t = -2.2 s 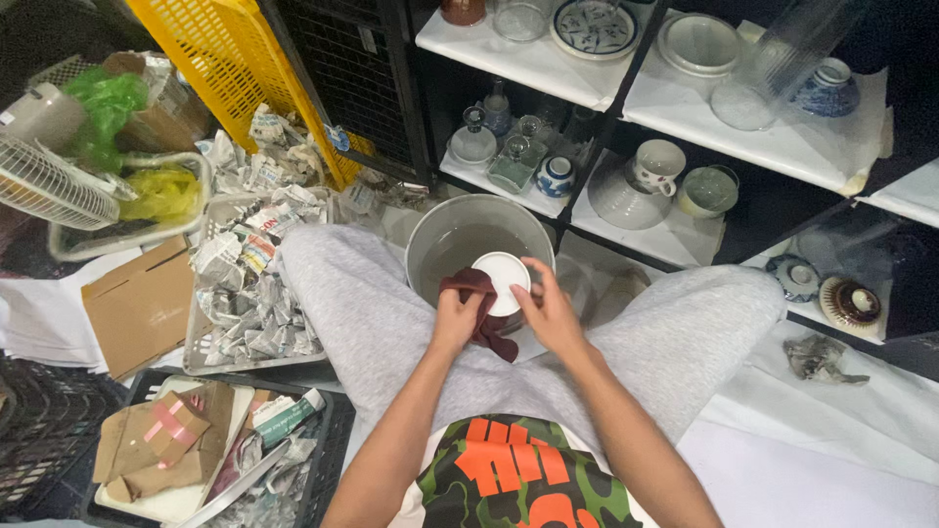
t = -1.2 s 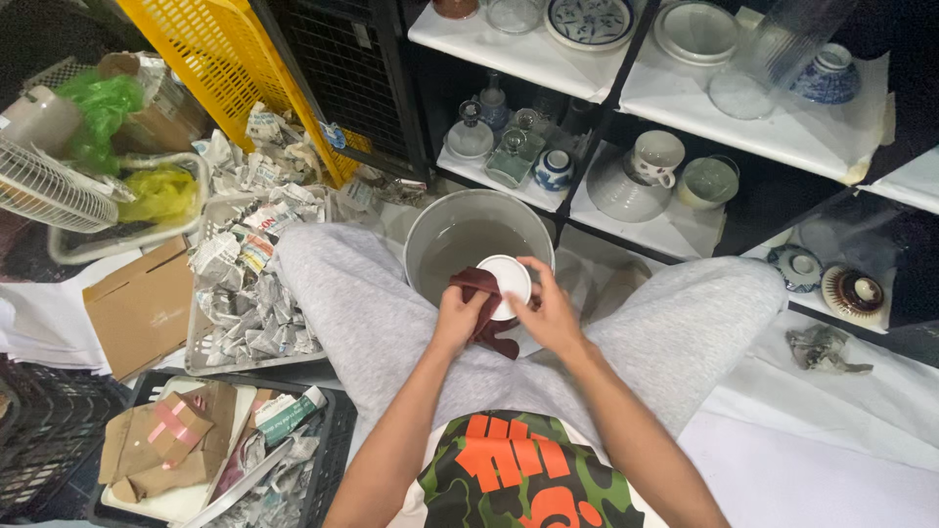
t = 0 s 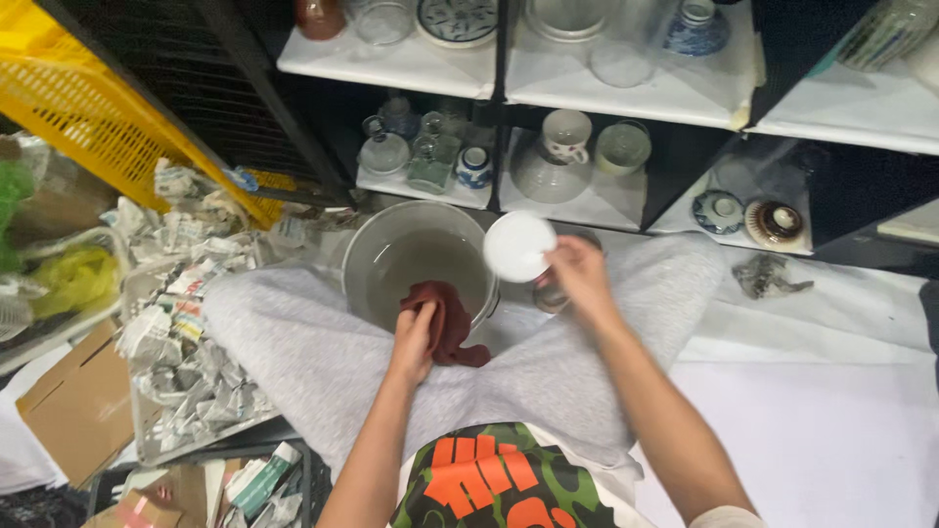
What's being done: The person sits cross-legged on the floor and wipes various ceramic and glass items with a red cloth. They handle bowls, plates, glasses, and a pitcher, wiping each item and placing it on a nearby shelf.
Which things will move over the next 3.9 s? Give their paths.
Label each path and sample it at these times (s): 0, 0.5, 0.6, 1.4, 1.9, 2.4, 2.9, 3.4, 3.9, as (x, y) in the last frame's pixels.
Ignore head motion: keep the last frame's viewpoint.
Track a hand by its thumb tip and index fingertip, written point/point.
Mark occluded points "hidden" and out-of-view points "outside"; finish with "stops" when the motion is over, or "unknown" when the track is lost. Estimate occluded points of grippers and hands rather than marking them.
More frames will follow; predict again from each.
dark red cloth: (442, 320) (431, 331) (433, 328) (432, 317) (415, 317) (446, 333) (452, 328) (421, 330) (441, 340)
small white bowl: (519, 246) (635, 148) (636, 144) (627, 147) (631, 141) stops
blue and white patterned bowl: (694, 29) (694, 29) (694, 29) (694, 29) (694, 29) (687, 31) outside (581, 173) (450, 299)
left hand: (430, 301)/(438, 297) (455, 316)/(468, 294) (433, 299)/(459, 282) (394, 286)/(436, 269) (380, 291)/(408, 288) (401, 310)/(437, 302) (423, 291)/(466, 280) (418, 305)/(431, 273) (443, 315)/(438, 292)
right hand: (548, 254)/(545, 246) (643, 166)/(640, 161) (640, 157)/(639, 150) (636, 155)/(628, 152) (649, 141)/(647, 143) (690, 20)/(689, 14) outside (618, 190)/(604, 173) (474, 291)/(457, 288)

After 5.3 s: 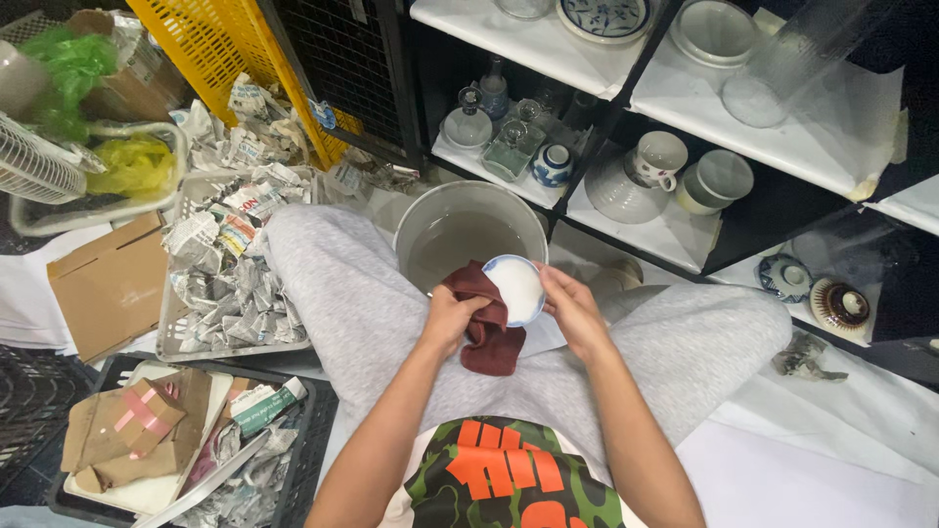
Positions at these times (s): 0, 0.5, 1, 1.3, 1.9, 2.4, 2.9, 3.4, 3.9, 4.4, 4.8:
dark red cloth: (483, 315) (484, 318) (481, 309) (484, 319) (491, 316) (489, 318) (487, 293) (505, 297) (482, 306) (490, 301) (484, 307)
blue and white patterned bowl: (511, 290) (513, 291) (500, 293) (506, 283) (508, 303) (491, 283) (497, 271) (496, 285) (493, 296) (503, 297) (540, 291)
left hand: (487, 299)/(480, 278) (490, 294)/(494, 288) (485, 284)/(485, 274) (482, 281)/(486, 276) (497, 308)/(491, 281) (471, 277)/(472, 263) (478, 306)/(479, 264) (490, 290)/(492, 273) (482, 285)/(482, 274) (490, 291)/(492, 276) (468, 271)/(480, 264)
right hand: (542, 275)/(529, 267) (537, 279)/(529, 279) (536, 280)/(522, 272) (538, 277)/(528, 268) (549, 269)/(528, 272) (519, 297)/(509, 308) (530, 289)/(516, 280) (529, 292)/(537, 258) (540, 287)/(534, 270) (524, 308)/(521, 292) (571, 300)/(565, 288)

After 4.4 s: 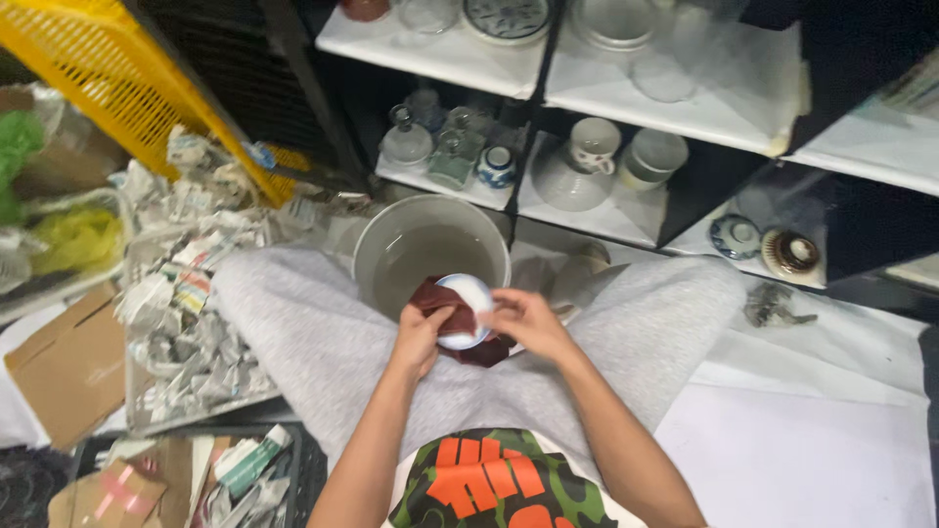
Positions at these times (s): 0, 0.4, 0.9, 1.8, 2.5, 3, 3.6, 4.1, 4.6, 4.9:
dark red cloth: (452, 315) (447, 323) (461, 319) (457, 321) (462, 324) (451, 306) (418, 327) (419, 315) (402, 330) (377, 327)
blue and white patterned bowl: (462, 309) (497, 298) (661, 169) (651, 155) stops
tall clear glass: (681, 47) (681, 47) (681, 47) (681, 47) (681, 47) (681, 47) (698, 39) (546, 232) (461, 303) (433, 317)
left hand: (451, 306)/(450, 290) (424, 290)/(436, 281) (427, 294)/(450, 286) (427, 300)/(459, 297) (432, 314)/(452, 304) (412, 298)/(435, 279) (468, 344)/(458, 310) (467, 326)/(453, 291) (394, 288)/(426, 288) (351, 284)/(383, 279)
right hand: (482, 318)/(478, 302) (527, 301)/(521, 290) (665, 194)/(665, 188) (655, 169)/(653, 163) (632, 155)/(645, 168) (669, 18)/(733, 0) outside (583, 216)/(574, 213) (477, 302)/(481, 278) (447, 349)/(464, 308)

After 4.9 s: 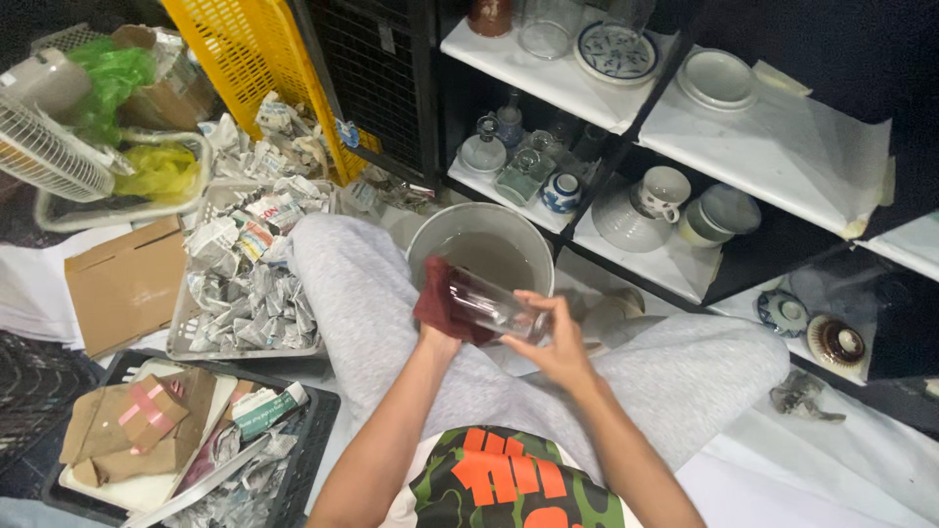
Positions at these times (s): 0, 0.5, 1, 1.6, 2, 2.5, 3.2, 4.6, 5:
dark red cloth: (442, 304) (442, 293) (448, 281) (456, 282) (492, 306) (499, 311) (475, 290) (495, 345) (537, 339)
tall clear glass: (494, 308) (483, 293) (487, 294) (489, 287) (505, 269) (498, 270) (533, 295) (525, 332) (553, 309)
left hand: (430, 258)/(457, 261) (420, 261)/(464, 251) (434, 254)/(482, 245) (461, 265)/(455, 252) (506, 294)/(509, 289) (525, 292)/(527, 286) (487, 302)/(493, 272) (498, 400)/(522, 347) (546, 386)/(567, 319)
right hand: (506, 340)/(532, 306) (491, 336)/(523, 309) (527, 307)/(489, 339) (496, 328)/(529, 288) (541, 298)/(514, 307) (544, 300)/(515, 310) (572, 313)/(572, 294) (583, 311)/(558, 304) (622, 310)/(589, 291)

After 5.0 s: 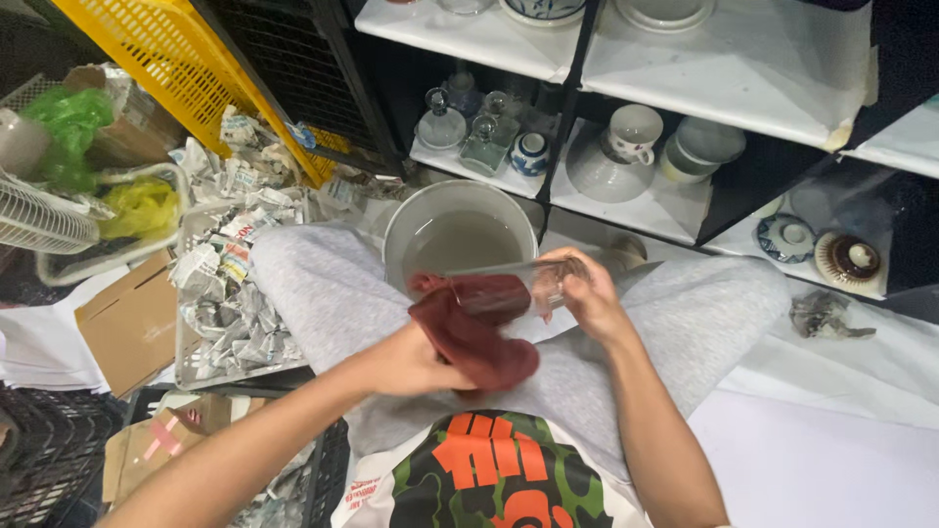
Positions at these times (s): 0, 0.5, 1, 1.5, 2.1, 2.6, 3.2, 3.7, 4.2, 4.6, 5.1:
dark red cloth: (472, 331) (474, 358) (467, 371) (476, 355) (474, 369) (499, 345) (482, 365) (494, 348) (480, 358) (505, 352) (491, 349)
tall clear glass: (506, 290) (492, 325) (504, 322) (489, 322) (515, 318) (496, 332) (520, 321) (498, 335) (522, 311) (508, 321) (500, 338)
left hand: (486, 379)/(503, 304) (483, 414)/(512, 346) (433, 355)/(483, 340) (480, 402)/(503, 336) (438, 349)/(480, 344) (505, 401)/(527, 360) (454, 344)/(494, 337) (506, 405)/(500, 388) (442, 340)/(502, 330) (501, 394)/(530, 317) (505, 396)/(508, 380)
right hand: (570, 281)/(540, 265) (536, 318)/(513, 284) (559, 313)/(545, 281) (542, 273)/(527, 271) (569, 311)/(558, 279) (535, 272)/(523, 284) (583, 298)/(562, 274) (528, 273)/(520, 288) (574, 301)/(549, 265) (557, 276)/(539, 273) (537, 275)/(526, 282)

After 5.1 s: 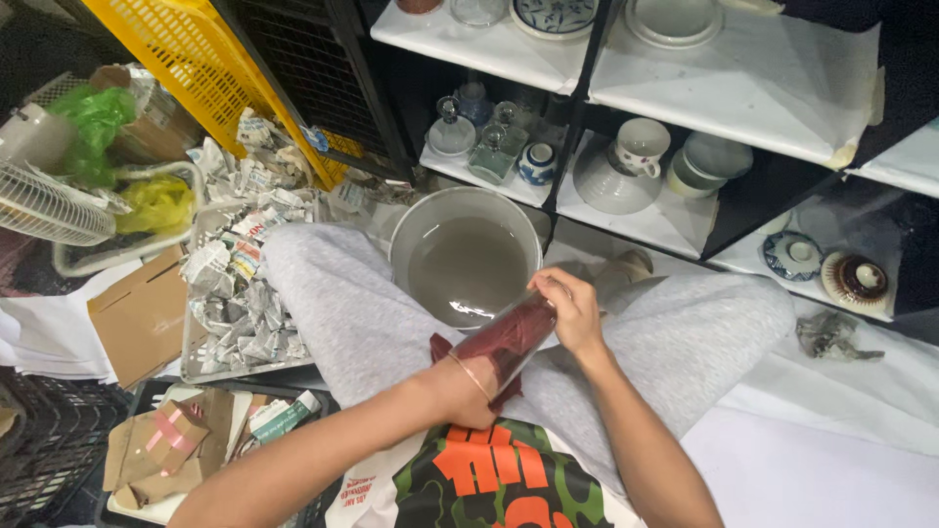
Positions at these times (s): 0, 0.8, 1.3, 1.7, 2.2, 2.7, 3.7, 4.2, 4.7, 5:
dark red cloth: (494, 352) (459, 362) (502, 346) (541, 374) (494, 320) (486, 304) (518, 347) (539, 332) (513, 310) (482, 300)
tall clear glass: (503, 342) (543, 318) (536, 358) (523, 363) (495, 297) (479, 305) (540, 277) (592, 271) (817, 68) (850, 27)
left hand: (505, 399)/(510, 383) (472, 391)/(475, 329) (499, 305)/(552, 355) (535, 302)/(553, 325) (470, 251)/(497, 256) (452, 255)/(478, 255) (541, 308)/(541, 286) (574, 297)/(568, 259) (505, 266)/(528, 265) (422, 266)/(473, 262)
right hand: (544, 281)/(533, 287) (618, 292)/(599, 274) (590, 299)/(566, 283) (559, 293)/(539, 285) (536, 278)/(509, 284) (481, 366)/(499, 279) (568, 279)/(584, 238) (600, 271)/(584, 250) (739, 112)/(810, 71) (792, 40)/(863, 10)

